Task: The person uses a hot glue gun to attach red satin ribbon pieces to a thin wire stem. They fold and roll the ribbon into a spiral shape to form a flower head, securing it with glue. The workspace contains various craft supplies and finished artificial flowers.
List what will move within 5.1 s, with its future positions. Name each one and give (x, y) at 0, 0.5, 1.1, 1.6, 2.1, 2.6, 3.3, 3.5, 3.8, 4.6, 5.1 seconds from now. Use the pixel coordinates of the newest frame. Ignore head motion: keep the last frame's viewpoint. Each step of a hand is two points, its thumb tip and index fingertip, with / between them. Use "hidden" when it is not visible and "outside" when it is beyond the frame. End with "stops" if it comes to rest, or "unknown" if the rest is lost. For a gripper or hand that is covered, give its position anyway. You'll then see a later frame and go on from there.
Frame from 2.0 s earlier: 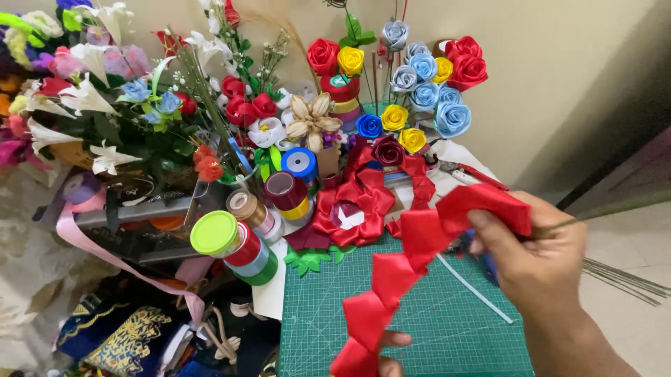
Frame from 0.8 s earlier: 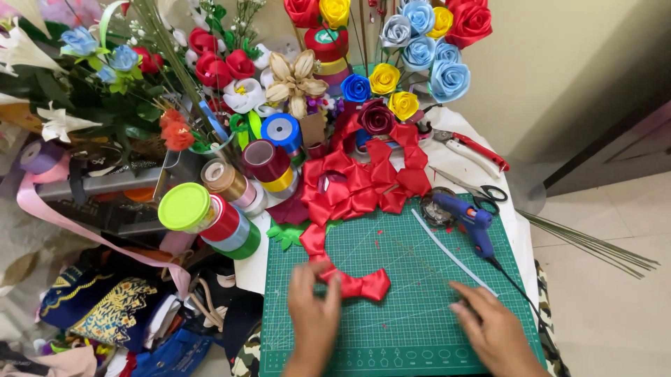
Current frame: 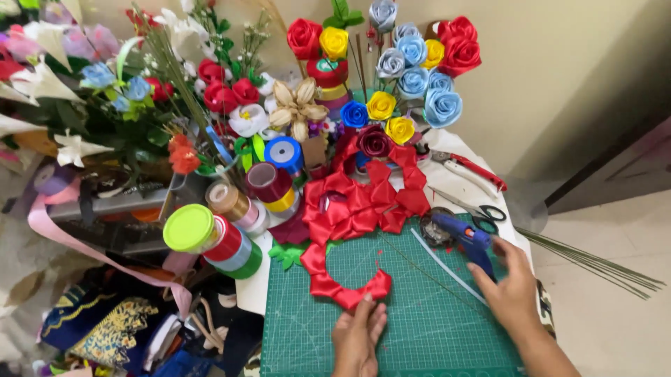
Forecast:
red satin ribbon petal strip: (313, 257) (314, 252) (316, 251) (314, 254) (314, 254) (305, 267) (328, 261) (329, 261) (328, 256) (331, 260) (330, 261)
blue hot glue gun: (469, 239) (468, 234) (470, 238) (470, 238) (470, 238) (461, 247) (443, 328) (417, 320) (408, 316) (407, 343) (407, 340)
left hand: (369, 296)/(369, 295) (364, 297)/(363, 297) (352, 298)/(360, 313) (446, 290)/(449, 283) (447, 277)/(443, 270) (362, 314)/(362, 299) (363, 358)/(350, 349) (358, 351)/(347, 343) (353, 346)/(344, 328) (358, 343)/(346, 333) (358, 344)/(346, 335)
right hand: (473, 266)/(494, 238) (461, 253)/(468, 240) (499, 284)/(500, 278) (483, 307)/(486, 307) (496, 284)/(500, 268) (458, 262)/(462, 250) (449, 350)/(444, 352) (421, 341)/(421, 339) (414, 339)/(412, 333) (406, 361)/(408, 346) (408, 359)/(411, 340)

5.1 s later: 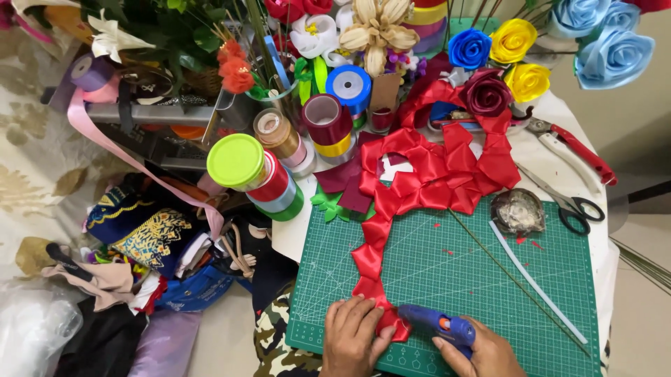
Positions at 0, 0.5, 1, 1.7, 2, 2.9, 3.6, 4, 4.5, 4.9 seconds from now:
thin green wire stem: (518, 282) (518, 282) (518, 282) (518, 282) (518, 282) (518, 282) (518, 282) (489, 268) (490, 323) (466, 352)
blue hot glue gun: (442, 326) (441, 323) (444, 333) (458, 341) (463, 347) (590, 240) (570, 239) stops
left hand: (394, 323)/(382, 310) (405, 331)/(382, 309) (405, 332)/(383, 308) (406, 332)/(383, 311) (407, 332)/(382, 311) (381, 345)/(367, 328) (414, 316)/(414, 324) unknown
right hand: (438, 343)/(443, 323) (438, 346)/(446, 322) (440, 350)/(447, 332) (451, 357)/(459, 344) (456, 360)/(467, 347) (571, 252)/(579, 262) (525, 297)/(538, 286) (493, 272)/(496, 274) (490, 337)/(474, 310) (438, 352)/(425, 332)

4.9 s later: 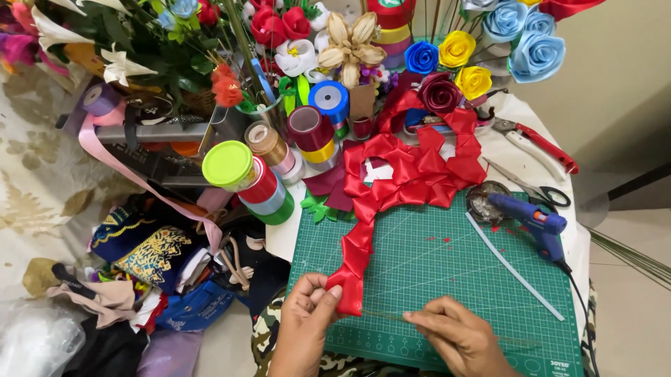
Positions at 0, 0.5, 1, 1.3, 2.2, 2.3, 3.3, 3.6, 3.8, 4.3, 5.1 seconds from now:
thin green wire stem: (446, 327) (447, 326) (449, 324) (439, 325) (438, 332) (438, 332) (457, 320) (459, 319) (460, 318) (463, 314) (453, 312)
left hand: (337, 287)/(334, 288) (341, 290)/(337, 290) (341, 310)/(337, 285) (349, 316)/(335, 293) (347, 315)/(325, 281) (346, 314)/(322, 277) (359, 314)/(332, 294) (366, 317)/(341, 298) (368, 318)/(351, 302) (368, 311)/(375, 320) (366, 321)/(370, 309)
right hand: (421, 330)/(407, 311) (415, 328)/(400, 311) (416, 326)/(400, 305) (409, 328)/(391, 307) (403, 333)/(387, 315) (403, 333)/(387, 315) (374, 327)/(375, 318) (379, 326)/(379, 316) (380, 323)/(380, 317) (385, 334)/(383, 328) (378, 327)/(379, 324)

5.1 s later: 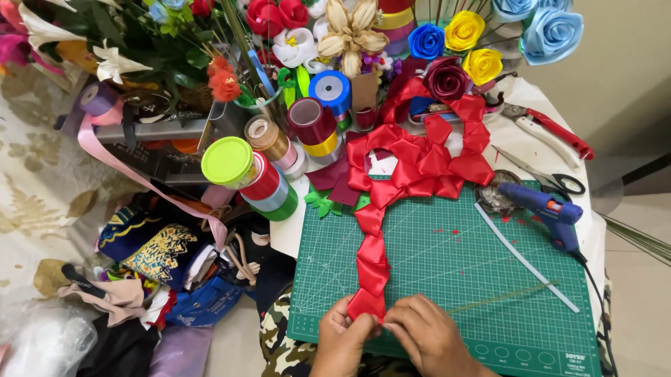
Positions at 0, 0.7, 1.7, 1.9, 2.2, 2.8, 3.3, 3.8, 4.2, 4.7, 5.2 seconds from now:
thin green wire stem: (463, 308) (466, 313) (476, 331) (480, 326) (474, 334) (467, 325) (469, 339) (474, 346) (479, 355) (484, 346) (476, 323)
left hand: (374, 317)/(377, 304) (372, 321)/(355, 281) (365, 321)/(374, 320) (368, 315)/(377, 326) (375, 336)/(368, 329) (376, 336)/(376, 330) (377, 333)/(376, 332) (375, 327)/(372, 324) (381, 325)/(383, 318) stops
right hand: (386, 324)/(387, 320) (378, 318)/(393, 314) (389, 333)/(382, 328) (384, 337)/(384, 330) (385, 339)/(383, 333) (387, 338)/(387, 333) (387, 330)/(389, 335) (387, 333)/(389, 331) (390, 329)/(391, 326) (388, 336)/(389, 328) (390, 330)/(388, 324)

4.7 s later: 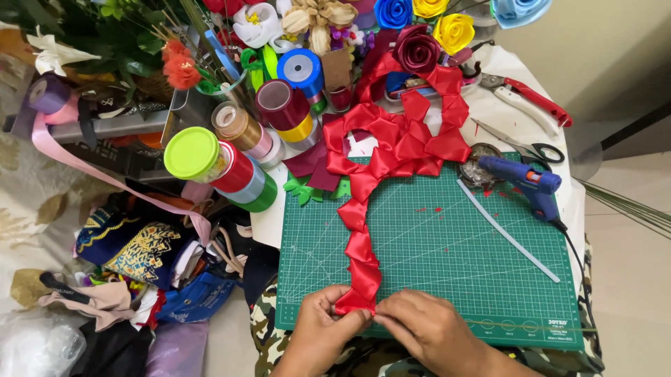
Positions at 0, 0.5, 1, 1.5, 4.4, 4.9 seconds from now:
thin green wire stem: (472, 323) (463, 301) (464, 315) (468, 326) hidden hidden
long translucent glue stick: (504, 234) (504, 234) (504, 234) (504, 234) outside outside
right hand: (376, 320)/(377, 313) (378, 314)/(375, 308) (379, 314)/(382, 315) (385, 316)/(375, 306) (639, 235)/(627, 229) (604, 231)/(615, 195)

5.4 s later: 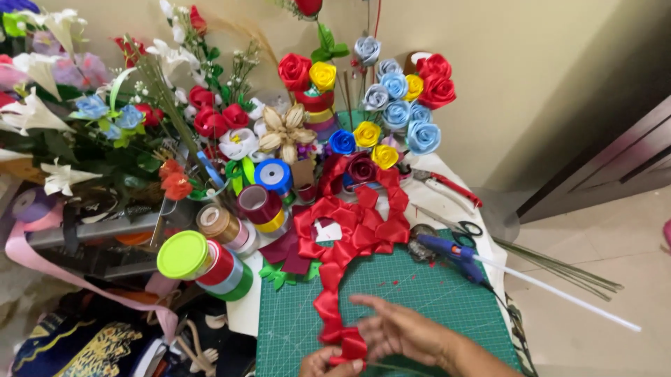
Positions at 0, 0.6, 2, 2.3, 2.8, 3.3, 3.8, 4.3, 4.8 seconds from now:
red satin ribbon petal strip: (331, 275) (328, 267) (351, 269) (378, 326) (412, 280) (448, 284) (444, 288) (452, 297) (454, 300)
thin green wire stem: (409, 371) (424, 355) (380, 359) outside (412, 369) (443, 370) outside stops
left hand: (361, 362)/(356, 359) (363, 347)/(361, 346) (322, 358)/(327, 367) (292, 352)/(297, 358) (336, 336)/(338, 341) (360, 327)/(360, 339) (353, 340)/(349, 336) (351, 331)/(359, 328) (359, 356)/(355, 350)
right hand: (374, 303)/(349, 299) (389, 356)/(381, 350) (355, 293)/(361, 257) outside/(374, 328) (437, 331)/(431, 301) (390, 353)/(378, 336) (388, 365)/(379, 353) (388, 373)/(378, 351) outside/(377, 353)

